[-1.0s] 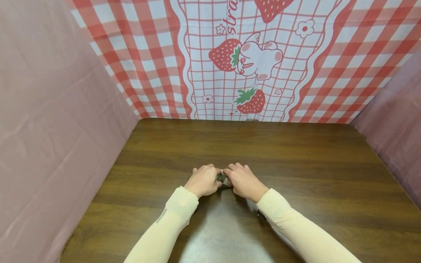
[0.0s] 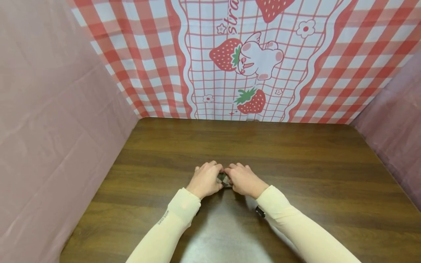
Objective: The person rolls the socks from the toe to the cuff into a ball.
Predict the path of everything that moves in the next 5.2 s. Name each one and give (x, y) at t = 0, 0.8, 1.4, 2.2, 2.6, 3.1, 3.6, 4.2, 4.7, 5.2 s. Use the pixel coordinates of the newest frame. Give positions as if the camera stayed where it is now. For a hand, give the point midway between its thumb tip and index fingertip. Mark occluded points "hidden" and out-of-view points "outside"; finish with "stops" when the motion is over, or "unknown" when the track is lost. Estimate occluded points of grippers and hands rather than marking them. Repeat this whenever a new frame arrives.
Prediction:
beige and green argyle socks: (225, 180) (225, 179) (226, 180) (227, 183) (228, 185) (232, 166) (236, 158) (238, 175) (239, 184) (237, 186)
left hand: (227, 179) (226, 180) (227, 181) (227, 183) (228, 183) (226, 160) (233, 157) (234, 168) (238, 173) (236, 175)
right hand: (234, 179) (230, 179) (233, 180) (234, 181) (234, 183) (240, 168) (244, 163) (248, 176) (246, 179) (243, 183)

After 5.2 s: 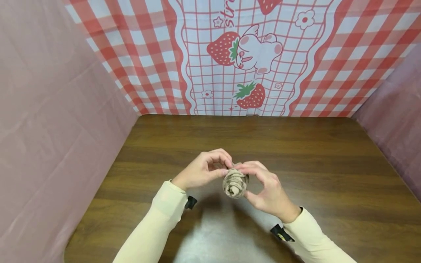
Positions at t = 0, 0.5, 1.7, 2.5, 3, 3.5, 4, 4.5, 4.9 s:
beige and green argyle socks: (236, 182) (239, 180) (241, 185) (252, 165) (257, 162) (256, 161) (251, 161) (247, 162) (243, 163)
left hand: (234, 171) (234, 170) (238, 161) (249, 171) (247, 171) (249, 176) (251, 177) (253, 178) (251, 174)
right hand: (242, 179) (244, 182) (247, 183) (253, 165) (261, 161) (259, 162) (255, 163) (250, 166) (247, 168)

